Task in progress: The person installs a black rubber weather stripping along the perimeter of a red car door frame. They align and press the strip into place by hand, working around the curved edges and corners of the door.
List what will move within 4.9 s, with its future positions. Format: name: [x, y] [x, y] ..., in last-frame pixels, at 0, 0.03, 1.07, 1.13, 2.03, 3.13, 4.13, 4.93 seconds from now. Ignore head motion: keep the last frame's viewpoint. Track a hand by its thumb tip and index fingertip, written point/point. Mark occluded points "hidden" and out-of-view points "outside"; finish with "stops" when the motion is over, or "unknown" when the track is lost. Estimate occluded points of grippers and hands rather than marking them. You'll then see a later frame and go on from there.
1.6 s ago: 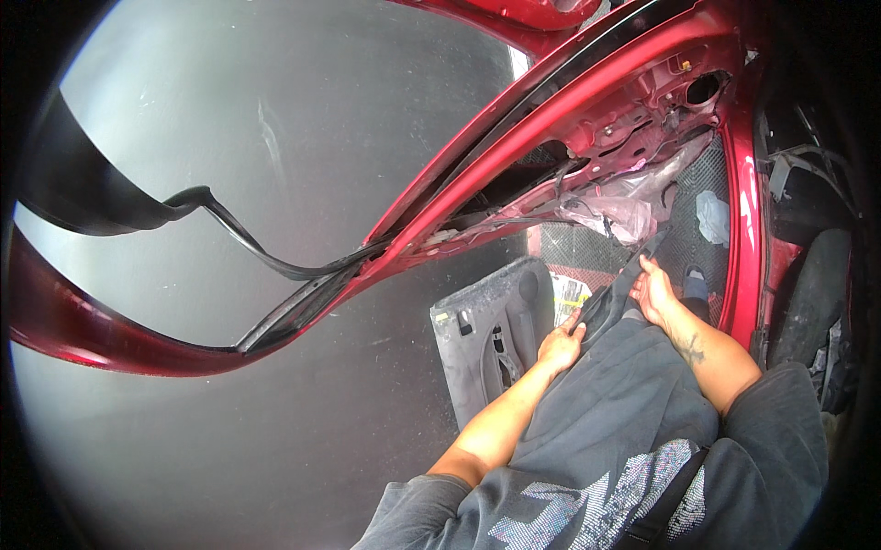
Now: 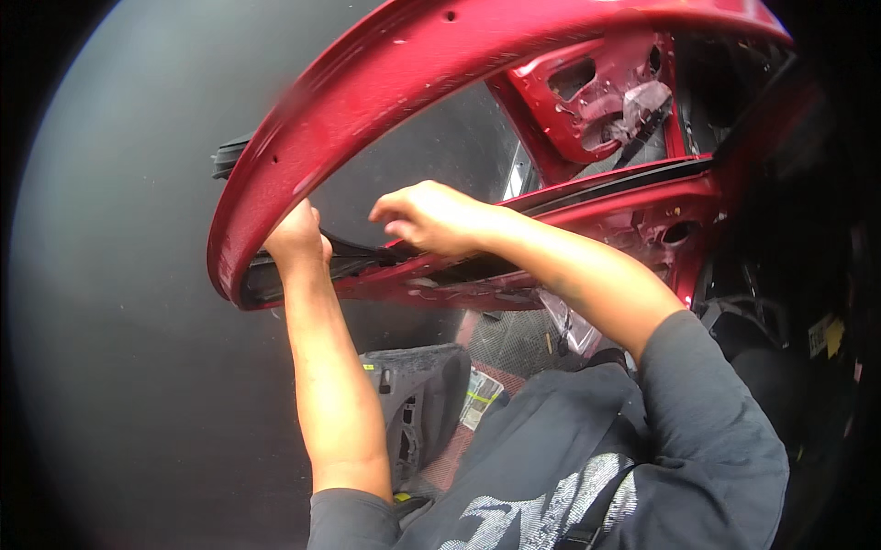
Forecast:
black rubber weather strip: [339, 247] [355, 234] [383, 248] [387, 245] [291, 198] [290, 194] [372, 208] [352, 197]
left hand: [287, 163]/[293, 176] [298, 157]/[302, 171] [280, 181]/[278, 185] [285, 169]/[282, 173] [324, 179]/[309, 182] [295, 189]/[306, 183] [321, 200]/[323, 189] [295, 194]/[306, 180]
right hand: [407, 229]/[395, 213] [395, 221]/[382, 203] [337, 242]/[318, 236] [345, 236]/[333, 228] [368, 259]/[357, 244] [376, 247]/[359, 237] [374, 230]/[352, 223] [354, 222]/[343, 228]

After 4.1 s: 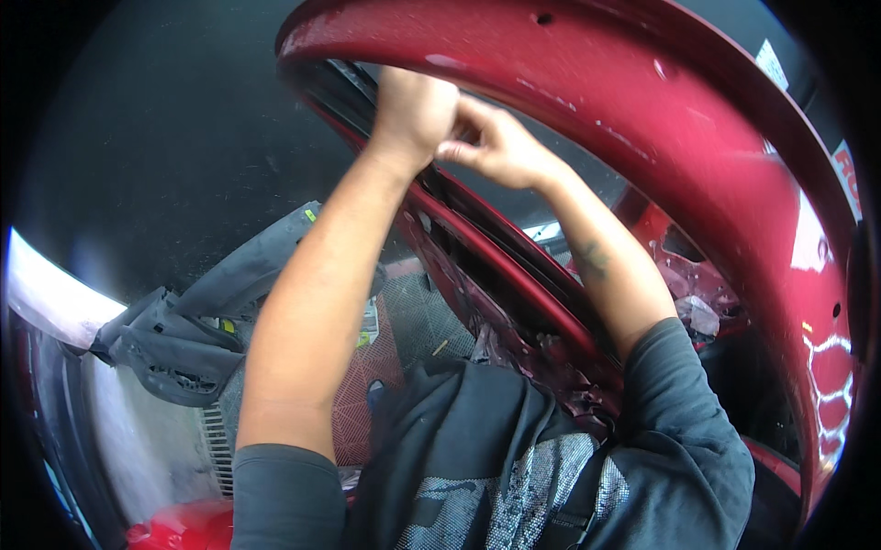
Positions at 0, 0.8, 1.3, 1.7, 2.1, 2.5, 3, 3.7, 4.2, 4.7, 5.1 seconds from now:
black rubber weather strip: [463, 131] [460, 107] [456, 63] [442, 61] [445, 102] [460, 115] stops
inner door handle with cables: hidden hidden hidden hidden hidden [469, 359] [465, 353] [460, 382] [461, 390] [467, 400] [450, 397]
left hand: [443, 80]/[457, 76] [432, 50]/[456, 52] [459, 59]/[468, 76] [447, 68]/[454, 88] [461, 112]/[445, 79] [445, 187]/[449, 143] [342, 334]/[346, 324] [414, 402]/[427, 361] [456, 412]/[449, 398] [454, 417]/[451, 407] [451, 410]/[442, 398]
right hand: [443, 148]/[434, 121] [438, 125]/[423, 117] [418, 136]/[419, 134] [416, 142]/[420, 139] [490, 242]/[504, 212] [442, 376]/[450, 357] [479, 344]/[482, 347] [507, 365]/[497, 379] [500, 396]/[504, 383] [442, 418]/[451, 421] [435, 412]/[441, 418]

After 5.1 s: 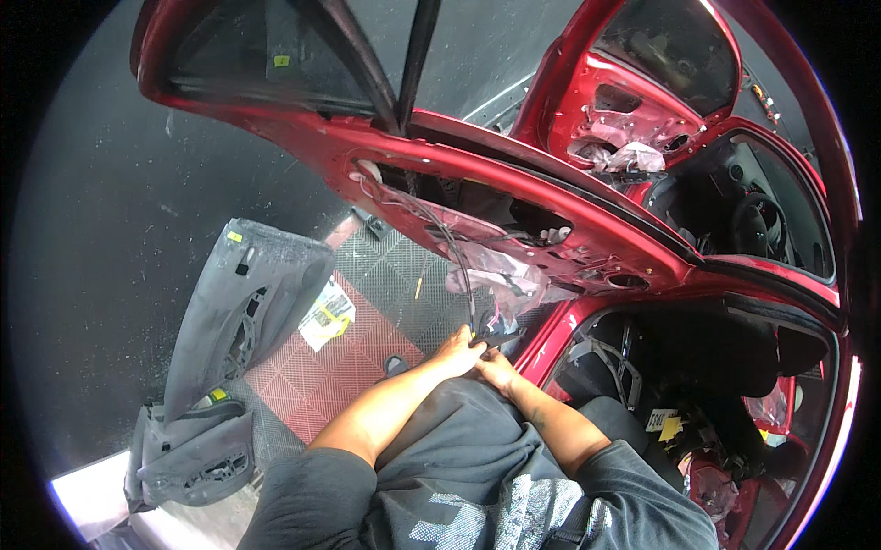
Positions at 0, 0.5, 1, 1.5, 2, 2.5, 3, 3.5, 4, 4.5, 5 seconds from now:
black rubber weather strip: [420, 44] [420, 44] [420, 44] [420, 44] [408, 39] outside outside [407, 4] outside [401, 14] [385, 13]
dark gray window switch panel: [496, 340] [490, 338] [457, 343] hidden hidden hidden hidden hidden hidden hidden hidden
inner door handle with cables: [476, 334] [474, 324] [471, 314] [469, 304] stops
left hand: [484, 344]/[467, 339] [476, 346]/[462, 337] [457, 340]/[447, 327] [284, 183]/[288, 174] [405, 126]/[356, 125] [405, 111]/[353, 105] [403, 118]/[357, 105] [403, 119]/[362, 107] [405, 120]/[365, 110] [407, 117]/[373, 113] [392, 127]/[366, 118]
right hand: [468, 355]/[473, 356] [463, 354]/[476, 359] [457, 345]/[463, 338] [484, 353]/[477, 347] outside/[393, 4] outside/[407, 37] [431, 18]/[414, 61] [423, 54]/[399, 92] [440, 43]/[416, 82] [402, 90]/[388, 69] [398, 101]/[400, 92]

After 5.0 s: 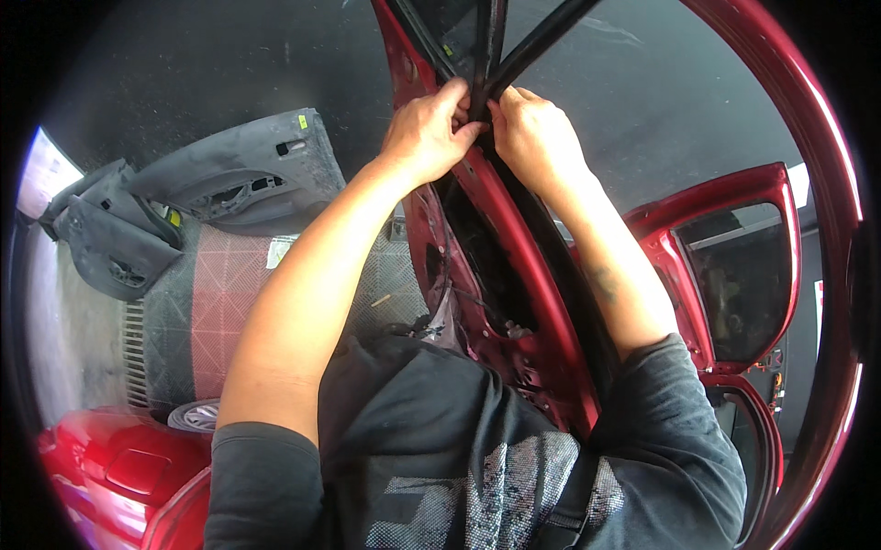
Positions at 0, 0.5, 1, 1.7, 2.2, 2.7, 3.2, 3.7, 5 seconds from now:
black rubber weather strip: [541, 39] [573, 63] [592, 87] [567, 54] [567, 54] [500, 34] [496, 44] [517, 24] outside
left hand: [476, 126]/[466, 104] [466, 127]/[466, 96] [470, 128]/[463, 101] [324, 86]/[323, 82] [477, 94]/[497, 85] [491, 59]/[513, 54] [500, 72]/[495, 44] [499, 72]/[510, 43] [302, 224]/[309, 219]
right hand: [497, 111]/[504, 108] [497, 127]/[500, 117] [489, 132]/[498, 133] [568, 136]/[599, 99] [384, 373]/[391, 352] [395, 382]/[395, 364] [397, 369]/[397, 353] [412, 367]/[414, 354] [372, 330]/[381, 327]

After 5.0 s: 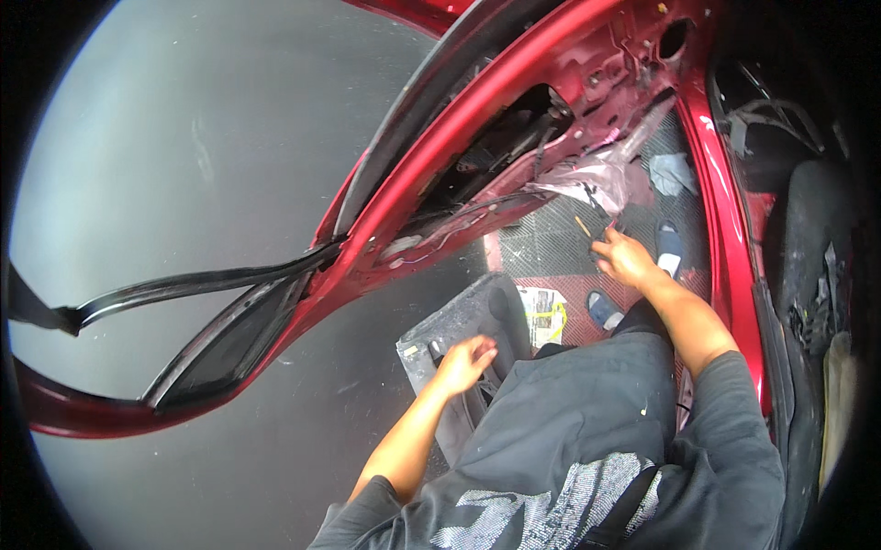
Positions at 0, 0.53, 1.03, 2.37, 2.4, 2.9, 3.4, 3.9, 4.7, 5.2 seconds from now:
dark gray window switch panel: [606, 247] [593, 266] [600, 280] [601, 290] stops
left hand: [495, 354]/[491, 345] [562, 305]/[557, 279] [578, 305]/[571, 282] [589, 308]/[577, 282] [586, 306]/[573, 279] stops
right hand: [603, 262]/[599, 250] [625, 194]/[621, 195] [628, 234]/[654, 216] [619, 250]/[646, 237] [617, 248]/[643, 235] [617, 246]/[642, 234] [619, 249]/[649, 231] [607, 260]/[644, 240] [606, 253]/[638, 234] [605, 253]/[637, 235]

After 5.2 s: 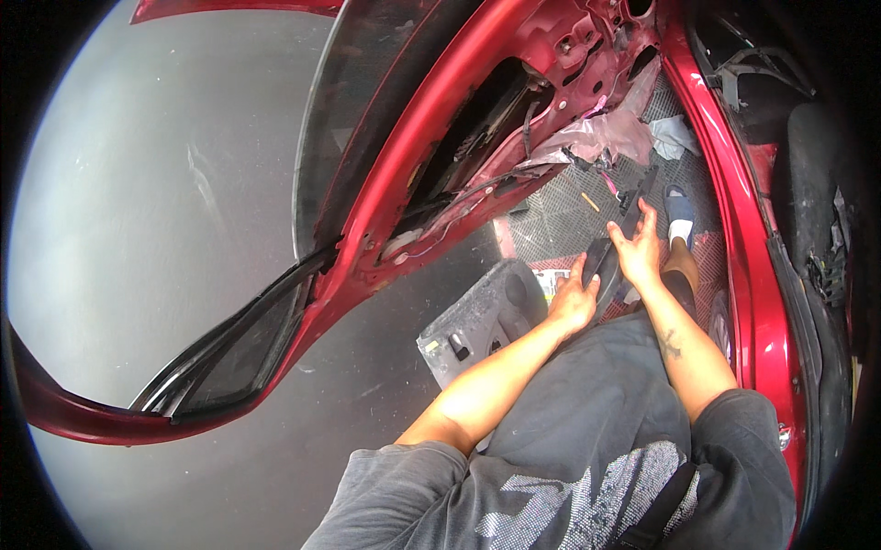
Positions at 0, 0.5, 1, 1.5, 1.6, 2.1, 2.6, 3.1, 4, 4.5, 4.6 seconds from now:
black rubber weather strip: [218, 331] [218, 331] [218, 331] [218, 331] [218, 331] [218, 331] [198, 319] [182, 354] [158, 333] [161, 340] [161, 340]
dark gray window switch panel: [606, 261] [605, 260] [604, 258] [619, 230] [641, 216] hidden hidden hidden hidden hidden hidden
left hand: [598, 277]/[579, 253] [596, 275]/[579, 253] [596, 274]/[578, 251] [569, 296]/[548, 268] [547, 315]/[527, 292] [382, 385]/[388, 383] [115, 400]/[93, 366] [95, 419]/[104, 375] [77, 363]/[79, 302] [84, 374]/[87, 325] [86, 372]/[91, 329]
right hand: [611, 223]/[642, 200] [612, 221]/[642, 199] [610, 220]/[642, 196] [624, 216]/[639, 206] [625, 218]/[636, 205] [634, 202]/[637, 194] [226, 347]/[203, 317] [189, 391]/[184, 361] [154, 390]/[188, 346] [165, 393]/[200, 351] [166, 391]/[203, 353]

